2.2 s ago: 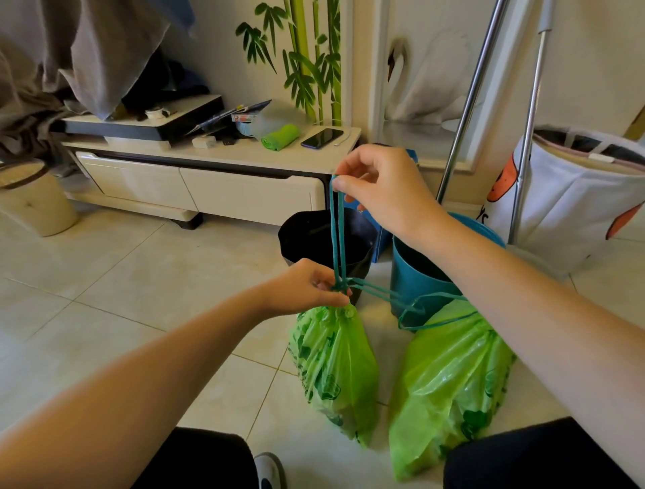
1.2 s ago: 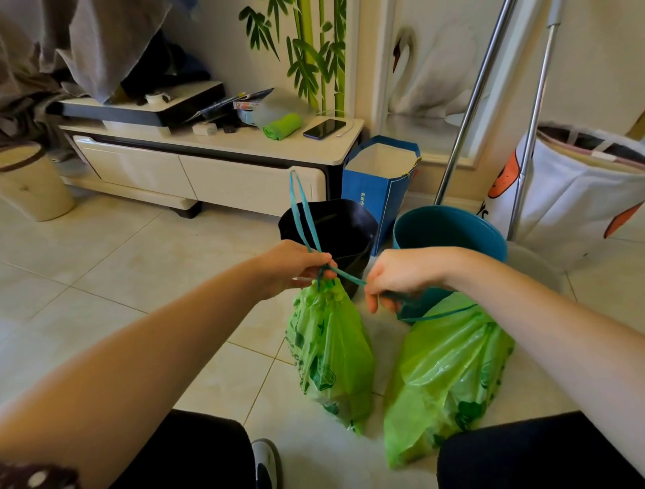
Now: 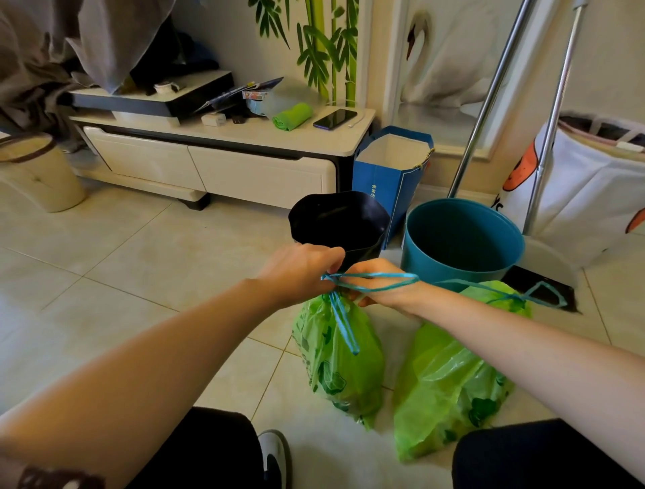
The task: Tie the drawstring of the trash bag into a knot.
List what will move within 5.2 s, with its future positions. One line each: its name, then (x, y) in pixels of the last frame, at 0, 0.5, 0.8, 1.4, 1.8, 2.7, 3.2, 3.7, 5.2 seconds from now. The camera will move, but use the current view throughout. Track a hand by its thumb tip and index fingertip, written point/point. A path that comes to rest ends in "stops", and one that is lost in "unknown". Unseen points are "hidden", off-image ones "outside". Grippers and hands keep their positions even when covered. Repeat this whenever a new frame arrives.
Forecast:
green leaf-print drawstring trash bag: (341, 353) (342, 351) (344, 352) (343, 346) (342, 345) (345, 343) (354, 342) (359, 344) (371, 340)
larger green drawstring trash bag: (456, 373) (456, 373) (456, 373) (456, 373) (456, 373) (456, 373) (456, 373) (456, 373) (475, 370)
left hand: (334, 279)/(332, 270) (336, 274)/(329, 272) (338, 272)/(336, 273) (336, 276)/(331, 271) (329, 265)/(327, 268) (264, 291)/(257, 300) (333, 185)/(315, 207) (366, 201)/(388, 222) (408, 203)/(418, 209)
right hand: (336, 279)/(338, 289) (343, 275)/(336, 278) (349, 263)/(349, 274) (355, 242)/(367, 247) (377, 205)/(389, 215) (413, 235)/(415, 237) (391, 208)/(377, 200) (386, 207)/(376, 193) (540, 260)/(536, 266)

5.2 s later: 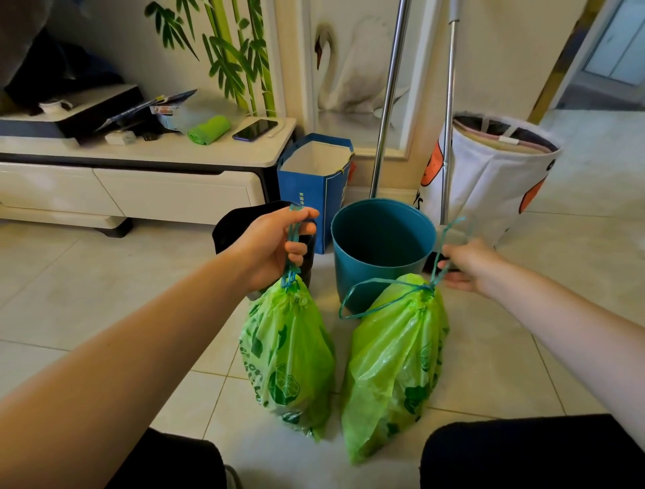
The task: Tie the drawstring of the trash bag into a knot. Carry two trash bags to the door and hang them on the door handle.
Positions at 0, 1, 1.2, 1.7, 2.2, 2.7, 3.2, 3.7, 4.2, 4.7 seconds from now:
green leaf-print drawstring trash bag: (287, 355) (284, 357) (288, 355) (299, 336) (330, 282) (345, 270) (397, 198) hidden hidden hidden
larger green drawstring trash bag: (395, 363) (390, 373) (391, 363) (391, 337) (398, 296) (425, 293) (508, 255) outside hidden hidden
left hand: (309, 212)/(319, 217) (305, 215)/(317, 212) (319, 215)/(327, 214) (340, 206)/(346, 221) (357, 212)/(363, 221) (389, 246)/(393, 250) (375, 213)/(392, 222) unknown
right hand: (441, 249)/(438, 255) (373, 301)/(374, 301) (357, 262)/(373, 270) (369, 209)/(372, 214) (376, 197)/(384, 199) (441, 207)/(449, 214) (559, 190)/(596, 176) unknown

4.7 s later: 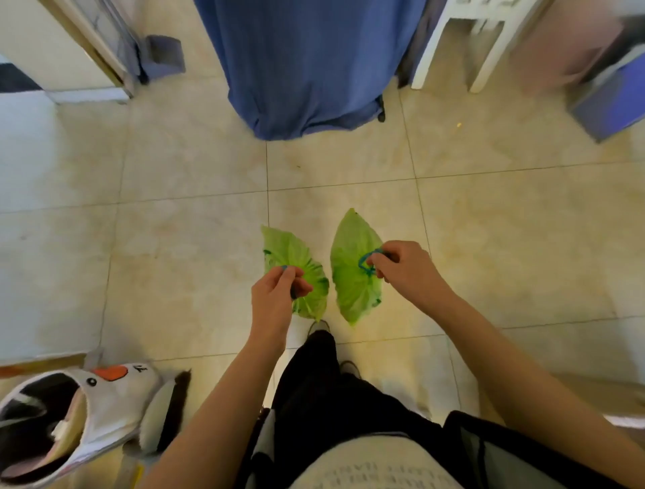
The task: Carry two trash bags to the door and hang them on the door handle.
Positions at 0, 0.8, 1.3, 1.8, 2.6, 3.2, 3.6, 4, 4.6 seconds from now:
green leaf-print drawstring trash bag: (297, 270) (500, 172) outside outside outside outside outside outside outside
larger green drawstring trash bag: (356, 266) (565, 177) outside outside outside outside outside outside outside
left hand: (290, 271)/(305, 276) (497, 127)/(503, 141) outside outside outside outside outside outside outside
right hand: (372, 256)/(377, 272) (599, 167)/(585, 178) outside outside outside outside outside outside outside

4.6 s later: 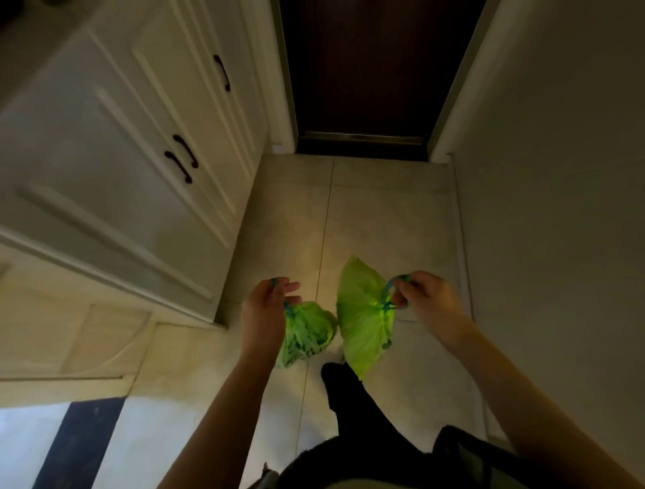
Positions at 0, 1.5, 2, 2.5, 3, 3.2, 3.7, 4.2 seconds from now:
green leaf-print drawstring trash bag: (305, 332) (351, 49) (328, 38) (306, 51) (302, 80) (303, 90) (291, 102) (281, 96)
larger green drawstring trash bag: (364, 316) (394, 33) (362, 18) (331, 25) (323, 61) (320, 73) (311, 88) (304, 91)
left hand: (279, 290)/(291, 284) (333, 37)/(332, 42) (314, 31)/(315, 35) (296, 48)/(298, 54) (297, 80)/(299, 83) (292, 89)/(295, 93) (271, 89)/(274, 92) (259, 78)/(265, 83)
right hand: (400, 283)/(397, 293) (392, 20)/(392, 18) (365, 5)/(364, 4) (336, 17)/(340, 12) (324, 54)/(324, 51) (321, 64)/(322, 62) (295, 73)/(297, 70) (288, 67)/(286, 65)

